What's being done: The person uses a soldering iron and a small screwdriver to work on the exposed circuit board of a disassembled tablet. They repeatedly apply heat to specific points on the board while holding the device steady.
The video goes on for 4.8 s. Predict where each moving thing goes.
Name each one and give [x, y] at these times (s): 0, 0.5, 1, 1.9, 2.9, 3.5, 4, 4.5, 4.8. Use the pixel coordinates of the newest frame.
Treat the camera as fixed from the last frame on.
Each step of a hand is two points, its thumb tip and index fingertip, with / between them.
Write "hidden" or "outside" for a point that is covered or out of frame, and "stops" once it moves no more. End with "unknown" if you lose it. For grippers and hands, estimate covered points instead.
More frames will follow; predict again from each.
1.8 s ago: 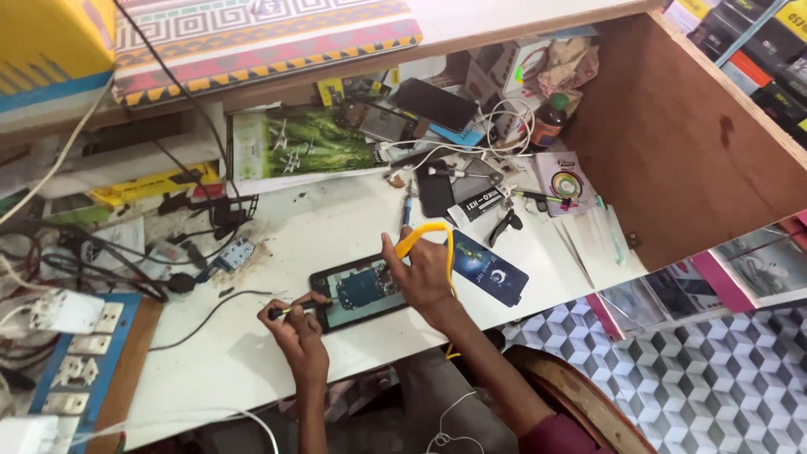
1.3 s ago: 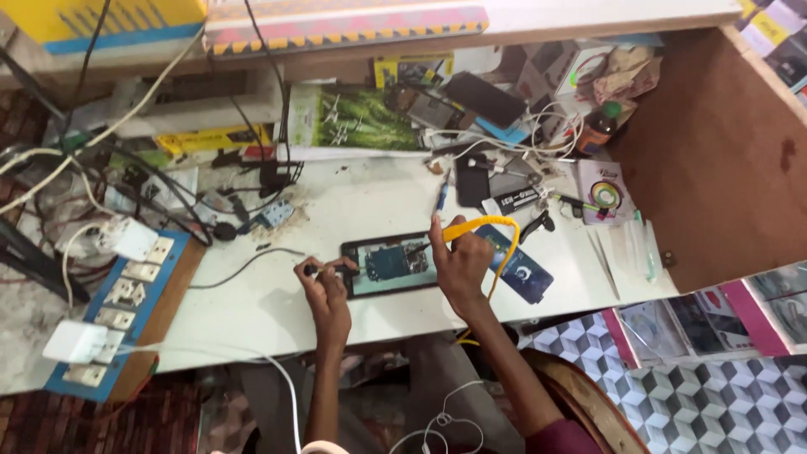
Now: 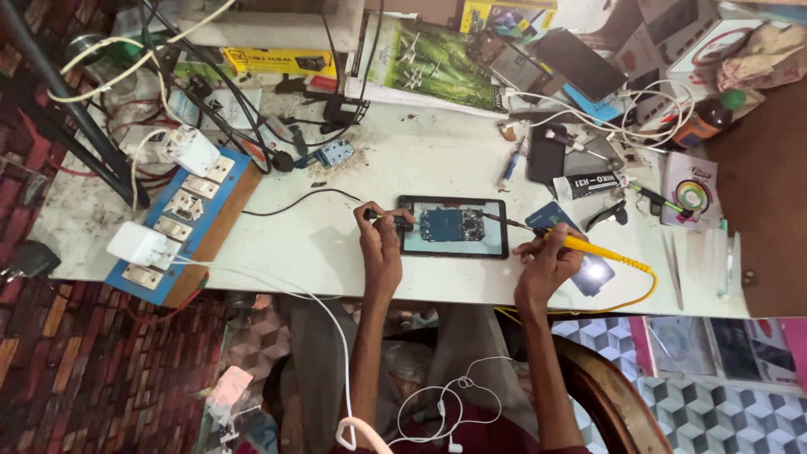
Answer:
yellow soldering iron: [555, 237] [548, 233] [545, 238] [551, 252] [578, 263] [569, 242] [576, 235] [566, 234] [565, 235]
small black and green screwdriver: [377, 216] [376, 215] [376, 221] [372, 227] [387, 238] [387, 225] [393, 216] stops
left hand: [387, 214]/[384, 212] [385, 214]/[382, 213] [385, 221]/[383, 219] [377, 226]/[376, 220] [398, 239]/[393, 231] [397, 229]/[391, 221] [402, 220]/[397, 213] [399, 215]/[394, 209] [400, 213]/[396, 208]
right hand: [563, 226]/[555, 232] [550, 220]/[541, 228] [549, 225]/[540, 233] [545, 238]/[547, 241] [583, 249]/[574, 249] [569, 229]/[560, 233] [580, 224]/[569, 231] [572, 221]/[560, 232] [567, 222]/[559, 228]

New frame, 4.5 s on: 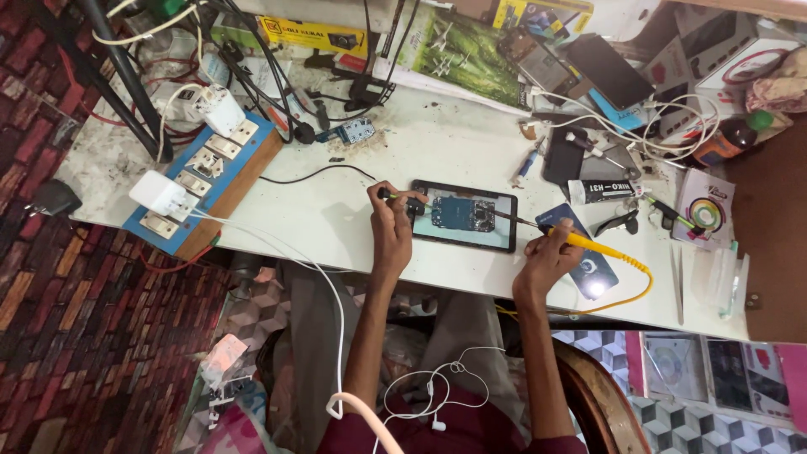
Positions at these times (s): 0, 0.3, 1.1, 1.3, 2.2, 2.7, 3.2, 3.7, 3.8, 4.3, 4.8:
yellow soldering iron: [562, 235] [561, 235] [556, 239] [554, 238] [573, 250] [559, 237] [560, 232] [565, 227] [565, 226] [562, 223] [561, 216]
left hand: [399, 196]/[395, 190] [401, 194]/[398, 189] [393, 199]/[392, 195] [393, 198]/[391, 195] [390, 204]/[389, 199] [392, 198]/[390, 196] [396, 196]/[396, 193] [404, 186]/[403, 186] [404, 186]/[403, 185] [400, 183]/[399, 182] [405, 179]/[404, 180]
right hand: [569, 222]/[557, 232] [565, 222]/[556, 229] [560, 224]/[552, 231] [557, 223]/[549, 229] [583, 240]/[562, 244] [555, 225]/[554, 232] [555, 221]/[553, 225] [562, 214]/[561, 219] [562, 213]/[561, 219] [558, 212]/[557, 216] [557, 201]/[560, 209]

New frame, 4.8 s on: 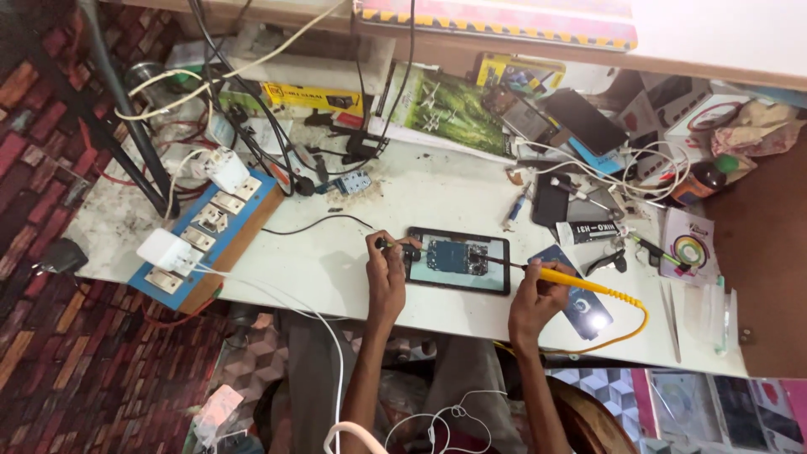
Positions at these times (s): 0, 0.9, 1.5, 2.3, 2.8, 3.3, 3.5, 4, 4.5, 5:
yellow soldering iron: [543, 272] [544, 237] [546, 235] [549, 224] [555, 239] [545, 238] [544, 245] [557, 271] [561, 275] [552, 267]
right hand: [538, 259]/[541, 266] [517, 231]/[531, 233] [528, 231]/[529, 237] [525, 224]/[546, 254] [535, 228]/[550, 248] [527, 230]/[539, 245] [526, 238]/[537, 247] [551, 257]/[544, 265] [561, 262]/[554, 268] [549, 254]/[545, 261]

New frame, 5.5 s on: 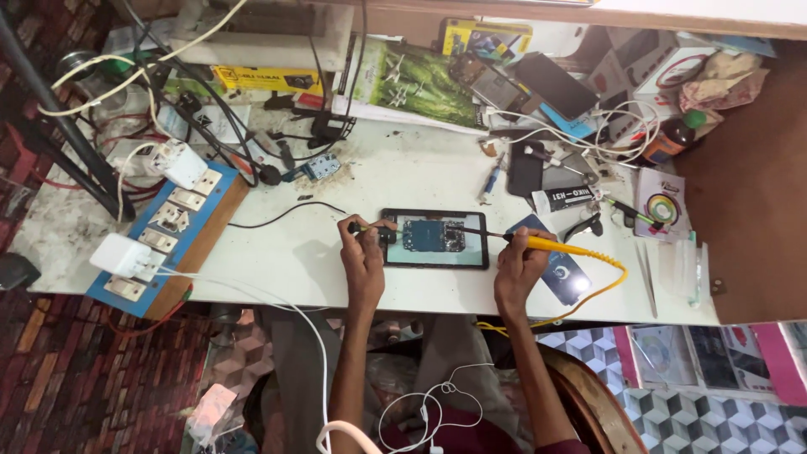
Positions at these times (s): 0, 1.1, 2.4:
yellow soldering iron: [530, 241] [540, 248] [543, 255]
right hand: [523, 230]/[521, 235] [535, 236]/[534, 243] [539, 241]/[534, 249]

